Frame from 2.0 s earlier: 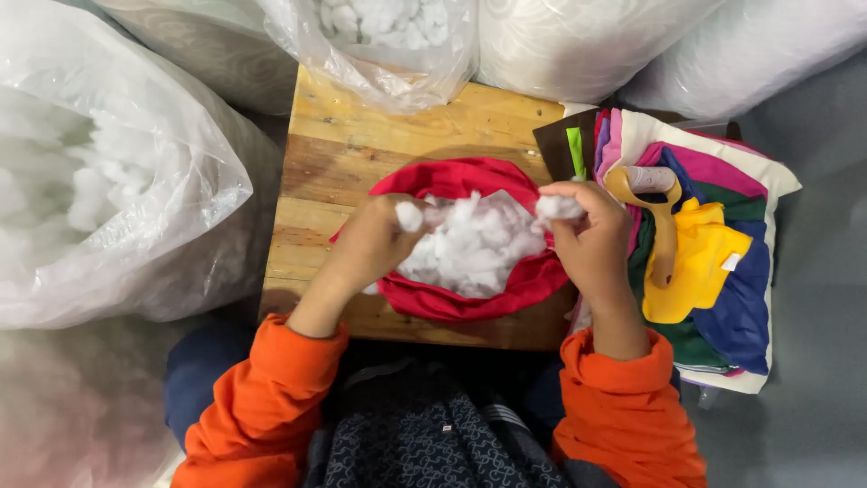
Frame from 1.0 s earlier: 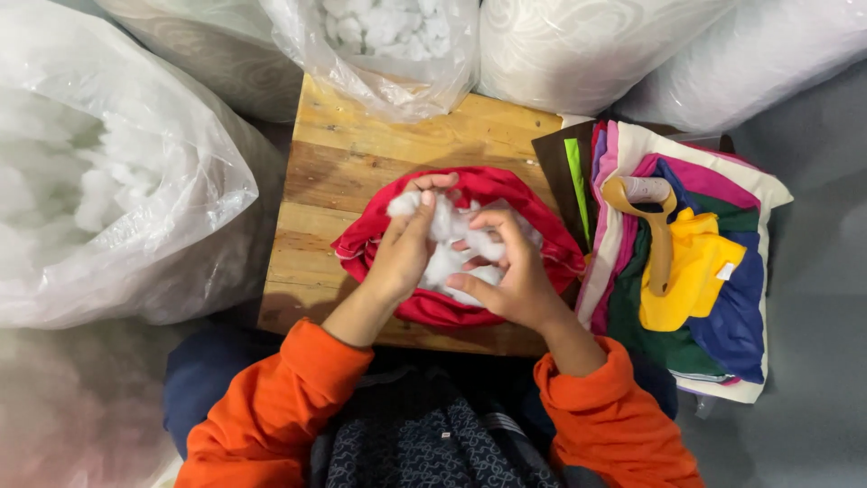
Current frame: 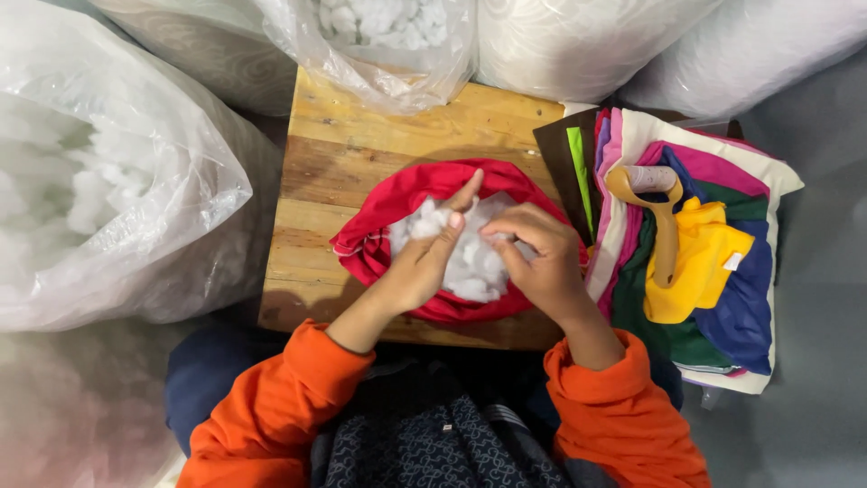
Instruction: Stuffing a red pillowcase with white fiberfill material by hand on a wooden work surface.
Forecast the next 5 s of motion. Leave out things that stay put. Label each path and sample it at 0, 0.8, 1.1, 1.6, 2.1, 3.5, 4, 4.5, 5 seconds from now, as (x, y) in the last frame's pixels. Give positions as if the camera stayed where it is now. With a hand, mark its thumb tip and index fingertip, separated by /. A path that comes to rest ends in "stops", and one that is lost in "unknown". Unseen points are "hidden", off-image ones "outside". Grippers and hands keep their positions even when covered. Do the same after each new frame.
left hand: (460, 214)/(484, 177) (442, 225)/(448, 202) (437, 238)/(445, 187) (420, 284)/(431, 254) (455, 243)/(473, 208) (448, 258)/(455, 214) (445, 247)/(452, 205) (424, 209)/(423, 205) (364, 185)/(356, 130)
right hand: (486, 238)/(478, 230) (511, 222)/(520, 187) (474, 250)/(476, 213) (481, 266)/(476, 204) (483, 243)/(476, 225) (468, 261)/(463, 240) (501, 238)/(501, 232) (510, 218)/(508, 199) (567, 220)/(588, 204)

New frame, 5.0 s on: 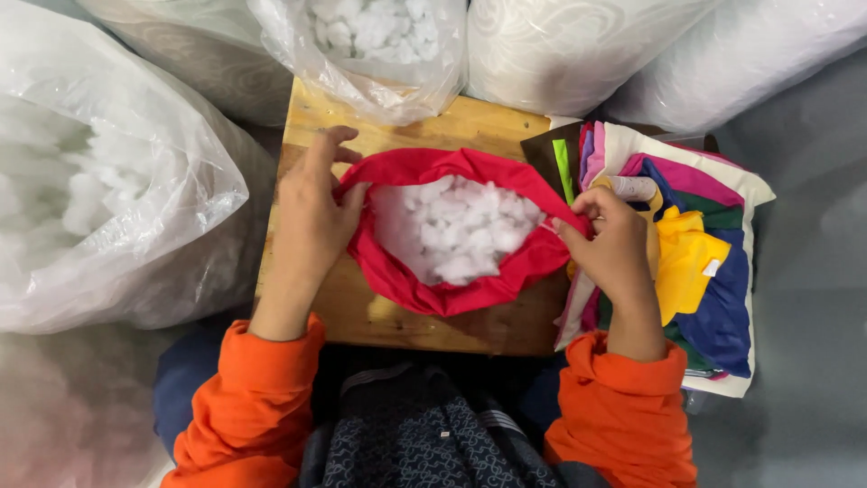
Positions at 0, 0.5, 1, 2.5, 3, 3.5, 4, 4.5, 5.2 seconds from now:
handful of white fiberfill: hidden hidden hidden outside (155, 215) (414, 265) (432, 233) (443, 229) (408, 193)
left hand: (360, 190)/(353, 137) (323, 219)/(345, 189) (404, 260)/(422, 198) (93, 224)/outside (191, 226)/(37, 154) (429, 288)/(413, 212) (467, 257)/(456, 199) (456, 239)/(448, 206) (406, 209)/(405, 182)
right hand: (554, 226)/(574, 211) (570, 252)/(573, 234) (487, 271)/(477, 206) outside (152, 221)/(156, 201) (435, 288)/(419, 231) (510, 241)/(518, 220) (478, 228)/(480, 197) (535, 217)/(518, 205)

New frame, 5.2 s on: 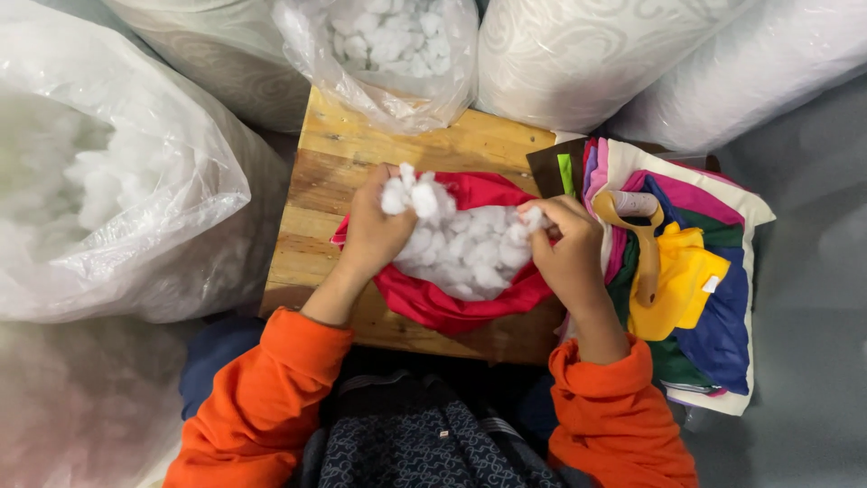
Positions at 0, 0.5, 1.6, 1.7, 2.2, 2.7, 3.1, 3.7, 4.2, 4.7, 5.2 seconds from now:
handful of white fiberfill: (415, 195) (453, 248) (441, 222) (444, 228) (385, 185) (461, 227) (406, 178) (438, 206) (468, 233) (473, 238) hidden
left hand: (412, 211)/(412, 185) (464, 263)/(474, 231) (482, 230)/(483, 210) (486, 237)/(491, 211) (428, 178)/(421, 159) (474, 235)/(480, 210) (414, 176)/(412, 159) (455, 223)/(448, 196) (463, 244)/(467, 227) (472, 259)/(480, 243) (447, 228)/(445, 215)
right hand: (535, 222)/(519, 210) (488, 254)/(478, 237) (467, 251)/(473, 219) (458, 255)/(474, 216) (514, 252)/(506, 240) (460, 260)/(471, 223) (508, 235)/(503, 232) (461, 279)/(450, 268) (486, 250)/(489, 250) (481, 236)/(474, 232) (515, 235)/(516, 217)

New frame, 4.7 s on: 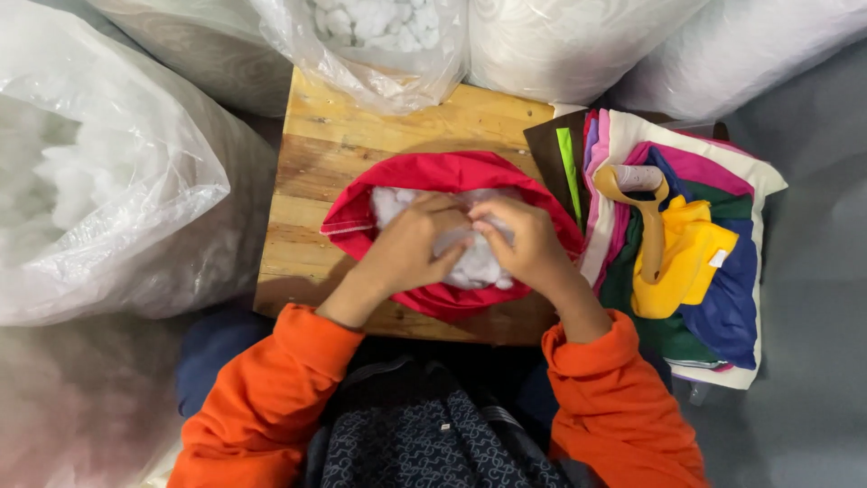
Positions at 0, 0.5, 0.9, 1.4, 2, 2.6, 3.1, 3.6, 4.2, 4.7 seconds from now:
red pillowcase: (451, 235) (451, 235) (451, 235) (451, 235) (451, 235) (451, 235) (451, 235) (457, 229) (438, 228) (416, 224)
left hand: (466, 246)/(475, 229) (440, 214)/(438, 201) (410, 229)/(410, 222) (422, 239)/(404, 206) (424, 268)/(444, 199) (426, 262)/(431, 251) (367, 189)/(351, 147) (385, 204)/(377, 210) (372, 171)/(381, 186) (391, 180)/(387, 188)
right hand: (476, 222)/(468, 217) (512, 219)/(512, 201) (490, 252)/(482, 206) (458, 276)/(448, 211) (466, 282)/(453, 213) (452, 289)/(451, 282) (572, 207)/(573, 189) (539, 221)/(534, 206) (522, 228)/(507, 223) (465, 254)/(462, 244)

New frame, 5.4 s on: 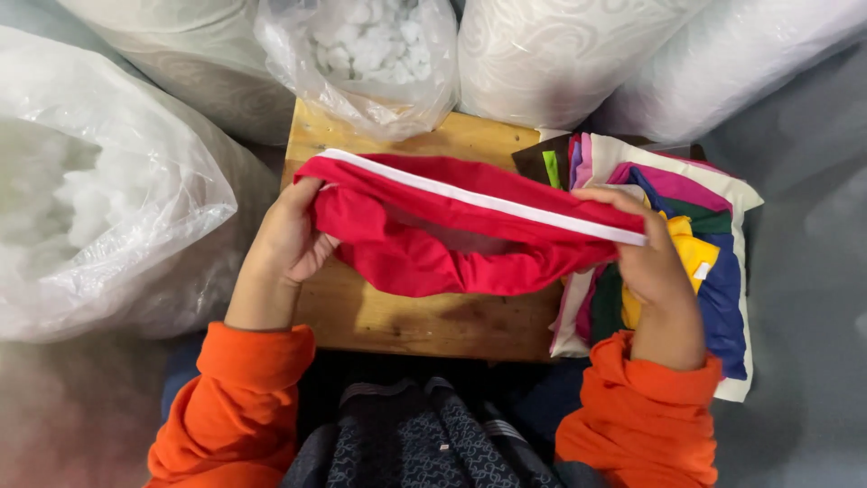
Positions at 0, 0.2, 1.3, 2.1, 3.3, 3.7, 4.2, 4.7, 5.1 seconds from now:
red pillowcase: (463, 225) (480, 237) (445, 225) stops
left hand: (325, 173)/(341, 176) (331, 198)/(350, 186) (450, 279)/(469, 234) (444, 286)/(437, 249) (413, 211)/(402, 164) (436, 194)/(440, 139) (457, 196)/(457, 150) (448, 184)/(452, 145) (447, 167)/(424, 128)
right hand: (593, 213)/(583, 188) (644, 204)/(622, 195) (529, 284)/(526, 273) (375, 190)/(378, 154) (466, 180)/(470, 156) (491, 169)/(499, 130) (471, 179)/(477, 142) (461, 171)/(460, 135) (492, 159)/(498, 127)

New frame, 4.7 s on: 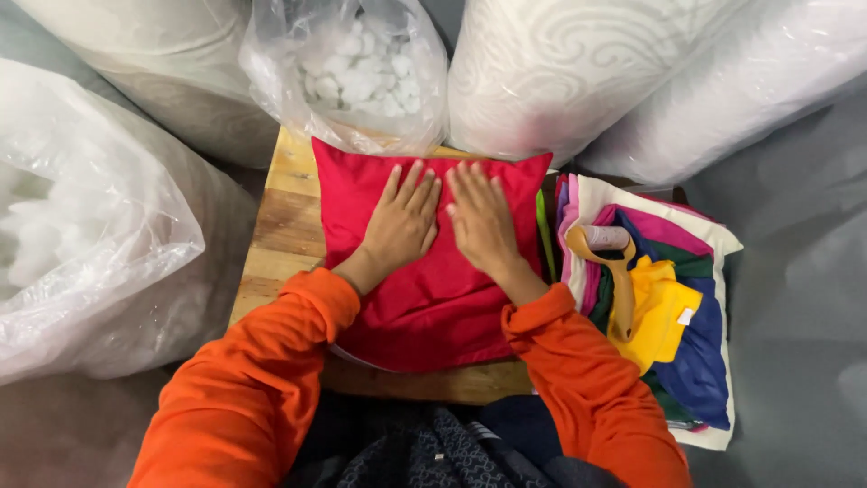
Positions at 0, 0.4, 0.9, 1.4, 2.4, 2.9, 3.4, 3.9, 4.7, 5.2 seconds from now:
red pillowcase: (431, 260) (431, 260) (431, 260) (431, 260) (431, 260) (429, 259) (444, 250) (452, 253) (440, 260) (453, 257)
left hand: (435, 219)/(441, 179) (434, 202)/(413, 161) (446, 218)/(441, 180) (437, 205)/(433, 164) (397, 196)/(378, 155) (359, 190)/(295, 161) (406, 214)/(386, 189) (403, 202)/(389, 191) (376, 225)/(369, 206) (386, 231)/(386, 213)
right hand: (449, 206)/(449, 171) (481, 195)/(488, 163) (440, 222)/(433, 186) (472, 192)/(479, 156) (478, 206)/(485, 174) (528, 189)/(549, 162) (520, 208)/(529, 183) (516, 197)/(528, 188) (507, 216)/(520, 204) (549, 199)/(565, 186)

